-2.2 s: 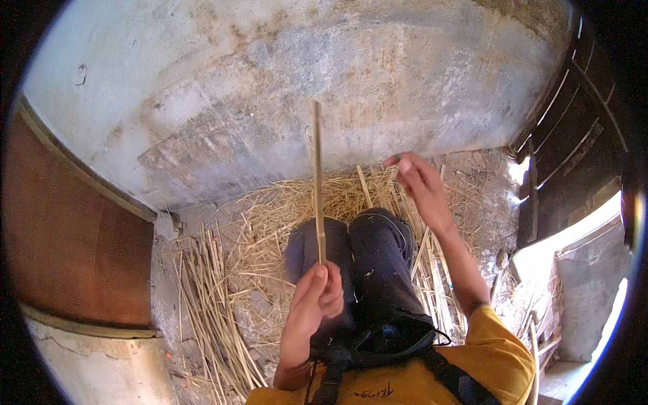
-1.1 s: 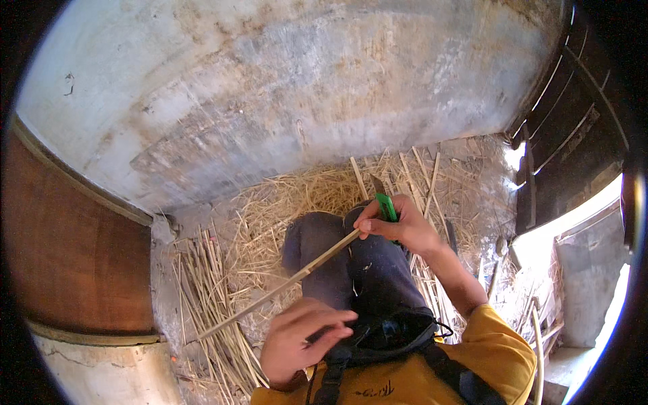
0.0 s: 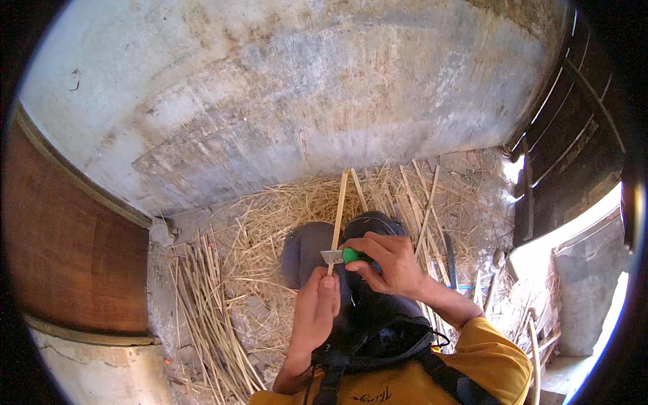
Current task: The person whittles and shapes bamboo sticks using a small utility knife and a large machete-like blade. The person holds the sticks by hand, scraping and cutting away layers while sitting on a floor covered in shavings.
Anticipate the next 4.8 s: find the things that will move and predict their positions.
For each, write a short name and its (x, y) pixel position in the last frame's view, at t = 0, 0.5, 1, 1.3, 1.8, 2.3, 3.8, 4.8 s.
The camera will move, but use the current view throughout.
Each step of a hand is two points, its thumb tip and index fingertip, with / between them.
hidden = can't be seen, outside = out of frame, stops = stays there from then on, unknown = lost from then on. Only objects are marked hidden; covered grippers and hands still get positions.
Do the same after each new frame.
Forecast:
thin bamboo strip: (335, 239) (336, 238) (331, 238) (360, 272) (339, 252) (333, 255) (345, 263) (340, 242)
green utility knife: (350, 256) (350, 257) (349, 245) (408, 148) (365, 248) (354, 248) (387, 225) (356, 254)
left hand: (329, 277)/(338, 285) (332, 277)/(336, 278) (329, 279)/(329, 281) (342, 301)/(341, 304) (328, 281)/(344, 293) (327, 286)/(330, 293) (342, 278)/(341, 267) (334, 278)/(338, 275)
right hand: (348, 268)/(349, 246) (348, 268)/(347, 245) (347, 255)/(348, 236) (401, 156)/(399, 155) (365, 253)/(363, 235) (355, 250)/(355, 230) (363, 233)/(352, 234) (353, 269)/(358, 247)

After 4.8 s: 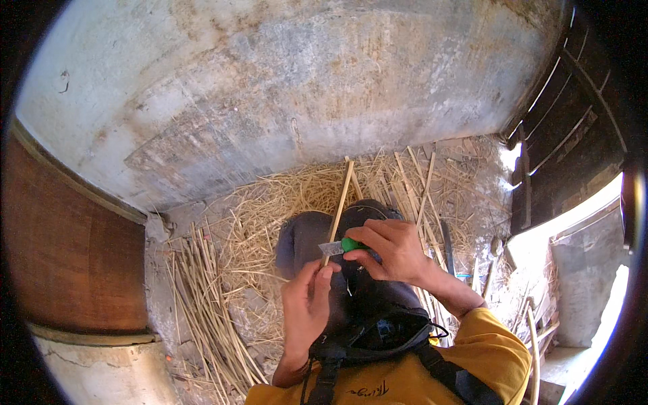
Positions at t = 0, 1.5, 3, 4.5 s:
thin bamboo strip: (333, 233) (336, 256) (336, 248) (333, 243)
green utility knife: (349, 245) (379, 201) (399, 214) (378, 196)
left hand: (328, 270)/(331, 267) (336, 274)/(328, 252) (330, 271)/(346, 278) (325, 263)/(330, 267)
right hand: (347, 260)/(351, 237) (352, 218)/(355, 208) (366, 223)/(364, 191) (361, 194)/(363, 181)

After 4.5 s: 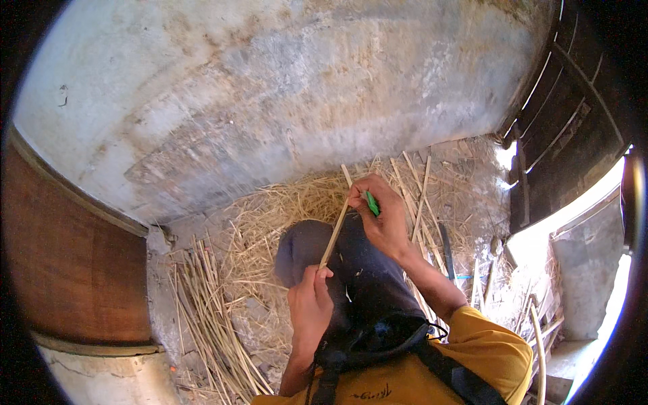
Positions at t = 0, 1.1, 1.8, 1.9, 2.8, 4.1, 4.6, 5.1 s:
thin bamboo strip: (329, 249) (334, 257) (346, 252) (350, 241) (337, 218) (330, 218) (329, 228) (338, 218)
green utility knife: (372, 202) (395, 199) (393, 206) (398, 197) (349, 247) (344, 245) (395, 177) (348, 244)
left hand: (322, 269)/(327, 273) (324, 282)/(333, 288) (342, 272)/(350, 268) (338, 271)/(346, 265) (330, 275)/(337, 275) (324, 274)/(331, 275) (320, 278)/(323, 276) (330, 276)/(332, 276)
right hand: (354, 201)/(356, 188) (385, 208)/(365, 203) (363, 216)/(357, 202) (369, 203)/(363, 194) (347, 260)/(345, 234) (341, 258)/(342, 235) (393, 181)/(392, 175) (344, 256)/(348, 234)

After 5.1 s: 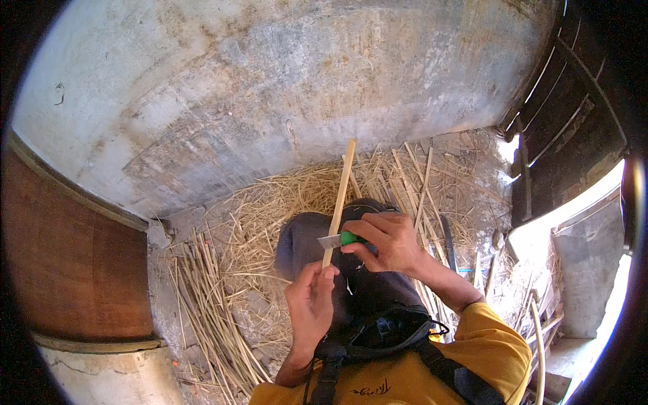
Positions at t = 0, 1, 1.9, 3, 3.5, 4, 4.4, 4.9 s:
thin bamboo strip: (338, 211) (334, 209) (341, 208) (339, 206) (335, 210) (312, 224) (297, 222) (325, 209)
green utility knife: (348, 238) (346, 237) (347, 237) (347, 241) (345, 232) (347, 214) (377, 195) (341, 225)
left hand: (330, 271)/(332, 270) (329, 270)/(329, 272) (325, 266)/(331, 258) (325, 268)/(321, 256) (320, 269)/(317, 256) (302, 280)/(296, 272) (291, 276)/(303, 268) (315, 272)/(315, 259)
right hand: (344, 250)/(348, 228) (344, 245)/(348, 226) (343, 250)/(347, 230) (342, 255)/(347, 233) (339, 245)/(347, 224) (354, 205)/(358, 193) (367, 198)/(367, 187) (340, 237)/(343, 214)

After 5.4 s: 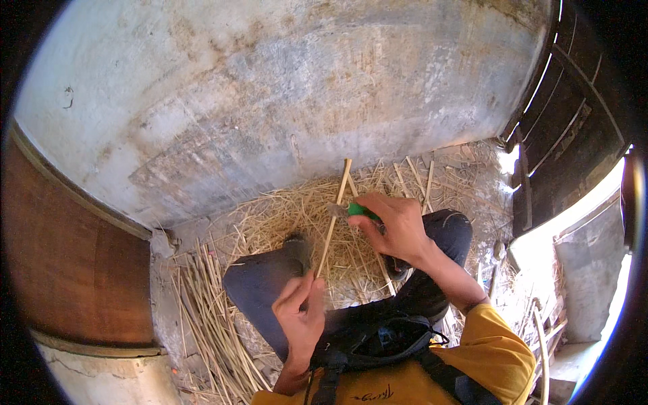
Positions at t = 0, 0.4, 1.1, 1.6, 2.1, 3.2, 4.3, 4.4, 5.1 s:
thin bamboo strip: (331, 227) (322, 241) (291, 196) (294, 122) (277, 174) (339, 171) (345, 183) (352, 185) (342, 202)
green utility knife: (356, 210) (424, 117) (373, 176) (374, 173) (391, 157) (355, 181) (389, 125) (422, 96) (378, 149)
left hand: (320, 282)/(314, 271) (308, 291)/(307, 282) (279, 199)/(282, 190) (322, 177)/(318, 164) (336, 202)/(335, 191) (331, 194)/(340, 199) (339, 209)/(337, 211) (339, 211)/(339, 215) (343, 195)/(352, 201)
right hand: (354, 221)/(358, 202) (415, 119)/(416, 120) (363, 187)/(360, 184) (356, 174)/(345, 177) (363, 169)/(360, 171) (358, 189)/(355, 169) (391, 127)/(391, 117) (412, 102)/(412, 100) (357, 161)/(356, 160)

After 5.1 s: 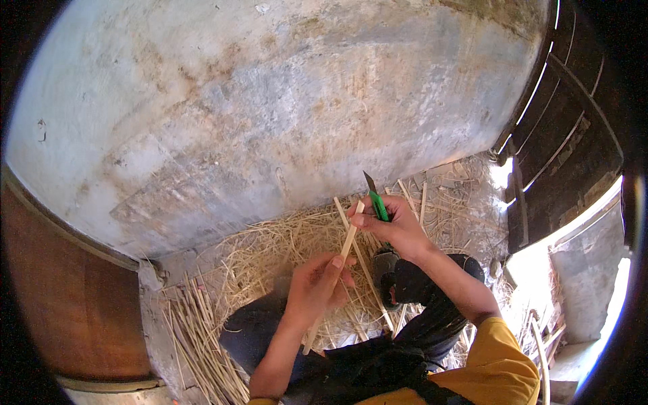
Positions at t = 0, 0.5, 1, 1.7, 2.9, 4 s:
thin bamboo strip: (338, 265) (344, 252) (346, 252) (349, 251) (333, 236) (353, 255)
green utility knife: (378, 204) (381, 205) (386, 202) (391, 201) (350, 249) (422, 149)
left hand: (338, 258)/(349, 260) (344, 263)/(343, 239) (345, 265)/(340, 244) (345, 263)/(347, 257) (332, 263)/(330, 266) (344, 278)/(338, 278)
right hand: (353, 220)/(351, 216) (356, 218)/(357, 217) (357, 218)/(363, 212) (359, 216)/(359, 205) (349, 261)/(349, 242) (409, 157)/(410, 155)

